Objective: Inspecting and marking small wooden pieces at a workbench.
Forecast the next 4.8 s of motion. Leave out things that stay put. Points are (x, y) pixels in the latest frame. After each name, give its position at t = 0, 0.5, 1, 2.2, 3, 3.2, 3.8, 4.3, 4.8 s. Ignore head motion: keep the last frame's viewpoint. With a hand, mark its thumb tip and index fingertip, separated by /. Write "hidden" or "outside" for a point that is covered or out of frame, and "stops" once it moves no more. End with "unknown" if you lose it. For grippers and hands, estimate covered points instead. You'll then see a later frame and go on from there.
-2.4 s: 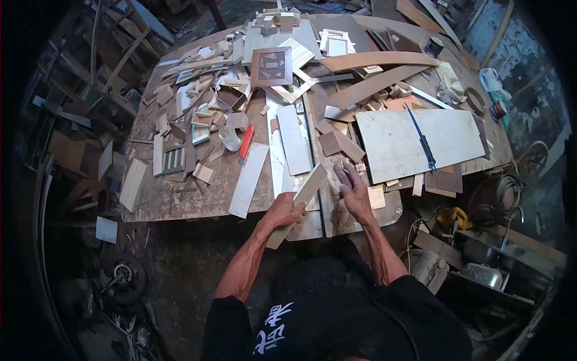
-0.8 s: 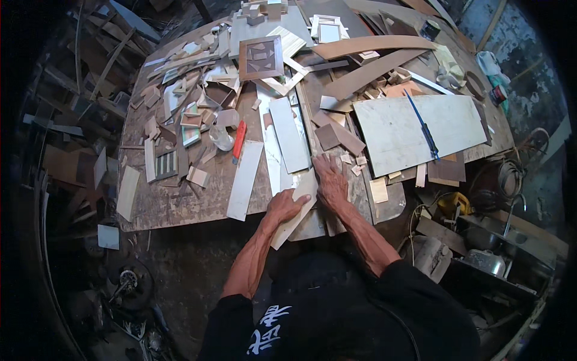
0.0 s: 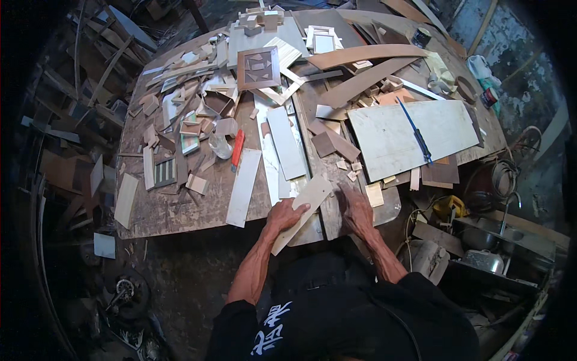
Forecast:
pale thin wooden board: (302, 211) (303, 217) (287, 141) stops
whitish thin wooden board: (243, 187) (243, 187) (243, 187) (243, 187) (264, 187) (285, 191) (296, 203) (314, 208) (311, 212)
dark brown sanding block: (345, 202) (346, 209) (363, 212) (386, 202) (338, 198) (311, 194) (301, 200) (351, 184) (329, 174)
left hand: (307, 205)/(297, 205) (309, 207)/(301, 205) (285, 144)/(265, 132) (273, 166)/(247, 156) (260, 189)/(256, 192) (272, 185)/(282, 191) (292, 194)/(295, 202) (307, 201)/(300, 198) (306, 220)/(300, 217)
right hand: (348, 206)/(343, 182) (353, 208)/(343, 187) (368, 208)/(362, 195) (383, 205)/(378, 194) (337, 195)/(335, 187) (315, 191)/(310, 184) (310, 206)/(305, 207) (359, 184)/(357, 171) (327, 189)/(318, 171)

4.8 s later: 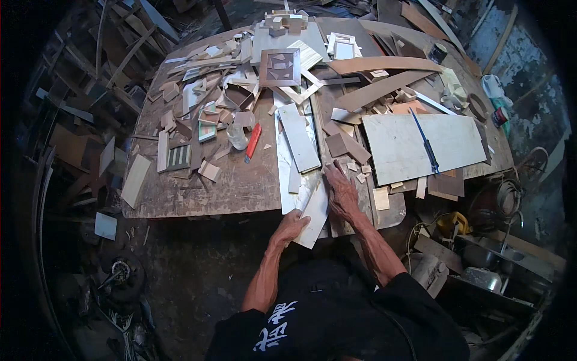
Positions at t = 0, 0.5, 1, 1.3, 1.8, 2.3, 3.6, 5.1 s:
whitish thin wooden board: (316, 210) (317, 203) (317, 205) (317, 205) (316, 206) (317, 208) (318, 208) (315, 178)
dark brown sanding block: (336, 175) (322, 189) (331, 178) (327, 184) (319, 195) (330, 177) (321, 185) (346, 146)
left hand: (310, 219)/(305, 216) (305, 214)/(301, 201) (306, 215)/(304, 202) (305, 216)/(303, 204) (303, 216)/(300, 203) (302, 217)/(301, 201) (303, 219)/(300, 208) (301, 186)/(298, 180)
right hand: (333, 190)/(326, 171) (306, 211)/(311, 188) (314, 196)/(319, 175) (311, 205)/(315, 188) (304, 214)/(311, 192) (308, 195)/(319, 176) (302, 201)/(314, 179) (340, 145)/(343, 136)

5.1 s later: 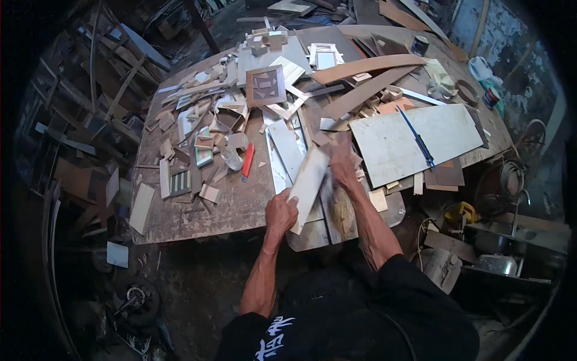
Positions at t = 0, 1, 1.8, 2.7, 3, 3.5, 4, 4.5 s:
whitish thin wooden board: (307, 189) (307, 177) (309, 188) (323, 191) (315, 206) (317, 215) stops
dark brown sanding block: (335, 153) (333, 204) (345, 211) (341, 221) (348, 195) (324, 208) (331, 181) (325, 200)
left hand: (295, 198)/(293, 193) (315, 198)/(305, 193) (306, 205)/(307, 199) (318, 208)/(321, 202) (306, 219)/(307, 214) (310, 231)/(305, 219) stops
right hand: (329, 154)/(331, 145) (324, 197)/(321, 201) (343, 209)/(340, 217) (337, 212)/(332, 204) (352, 199)/(348, 183) (311, 231)/(311, 209) (310, 199)/(317, 177) (301, 222)/(312, 198)

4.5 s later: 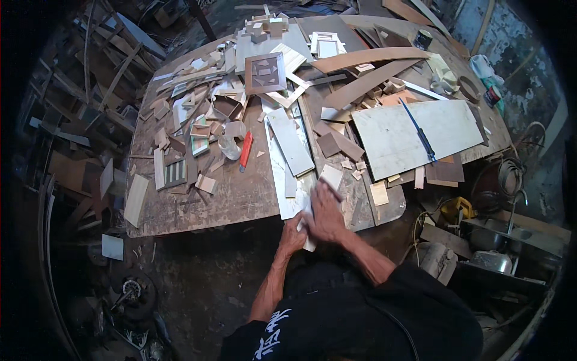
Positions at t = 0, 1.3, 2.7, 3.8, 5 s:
whitish thin wooden board: (320, 207) (319, 199) (322, 197) (322, 179) (310, 210)
dark brown sanding block: (329, 190) (361, 167) (362, 175) (353, 208) (321, 186)
left hand: (309, 225)/(305, 209) (306, 222)/(302, 209) (303, 208)/(298, 208) (313, 186)/(317, 185) (299, 211)/(315, 214)
right hand: (304, 213)/(315, 188) (358, 172)/(359, 154) (354, 191)/(348, 168) (348, 197)/(344, 196) (312, 201)/(313, 181)

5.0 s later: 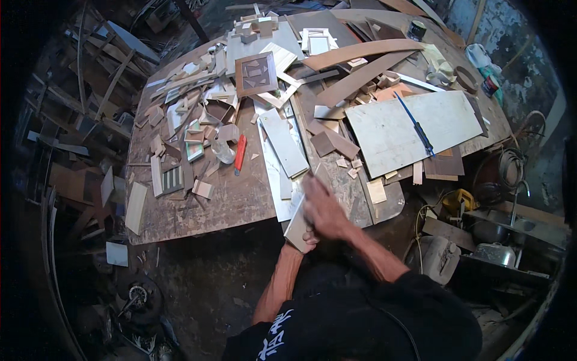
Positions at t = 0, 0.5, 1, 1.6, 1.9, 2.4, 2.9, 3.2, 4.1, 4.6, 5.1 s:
whitish thin wooden board: (306, 211) (304, 213) (302, 184) (302, 194) (309, 198) (310, 200) (313, 195) (309, 195) (315, 205) stops
dark brown sanding block: (315, 187) (319, 175) (337, 183) (336, 189) (349, 169) (325, 187) (343, 159) (318, 184) (339, 171) (335, 188) (340, 167)
left hand: (295, 212)/(310, 215) (296, 211)/(311, 212) (294, 187)/(286, 178) (284, 204)/(284, 186) (294, 216)/(293, 209) (303, 220)/(297, 210) (304, 222)/(300, 215) (299, 219)/(295, 211) (309, 213)/(304, 198) stops
right hand: (306, 202)/(307, 182) (306, 192)/(309, 172) (339, 166)/(332, 178) (336, 197)/(328, 188) (347, 184)/(335, 163) (322, 206)/(310, 190) (341, 176)/(331, 157) (318, 199)/(305, 185) (316, 185)/(325, 165) (309, 206)/(323, 182) (334, 155)/(341, 140)

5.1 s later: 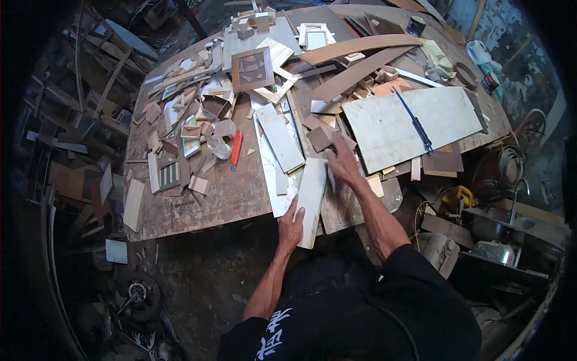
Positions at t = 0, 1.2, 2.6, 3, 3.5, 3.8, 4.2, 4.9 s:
whitish thin wooden board: (310, 202) (308, 182) (313, 203) (312, 194) (306, 198) (308, 198) (312, 195) (308, 200)
dark brown sanding block: (334, 162) (339, 150) (323, 159) (312, 187) (302, 184) (339, 157) (335, 173) (323, 198)
left hand: (302, 209)/(295, 195) (298, 194)/(293, 184) (301, 218)/(300, 216) (300, 218)/(299, 216) (294, 220)/(290, 219) (296, 216)/(293, 217) (299, 214)/(299, 211) (275, 194)/(273, 185)
right hand: (328, 151)/(336, 136) (345, 143)/(336, 138) (328, 176)/(313, 169) (313, 205)/(302, 186) (290, 213)/(292, 186) (329, 161)/(332, 143) (328, 178)/(332, 160) (310, 194)/(325, 201)

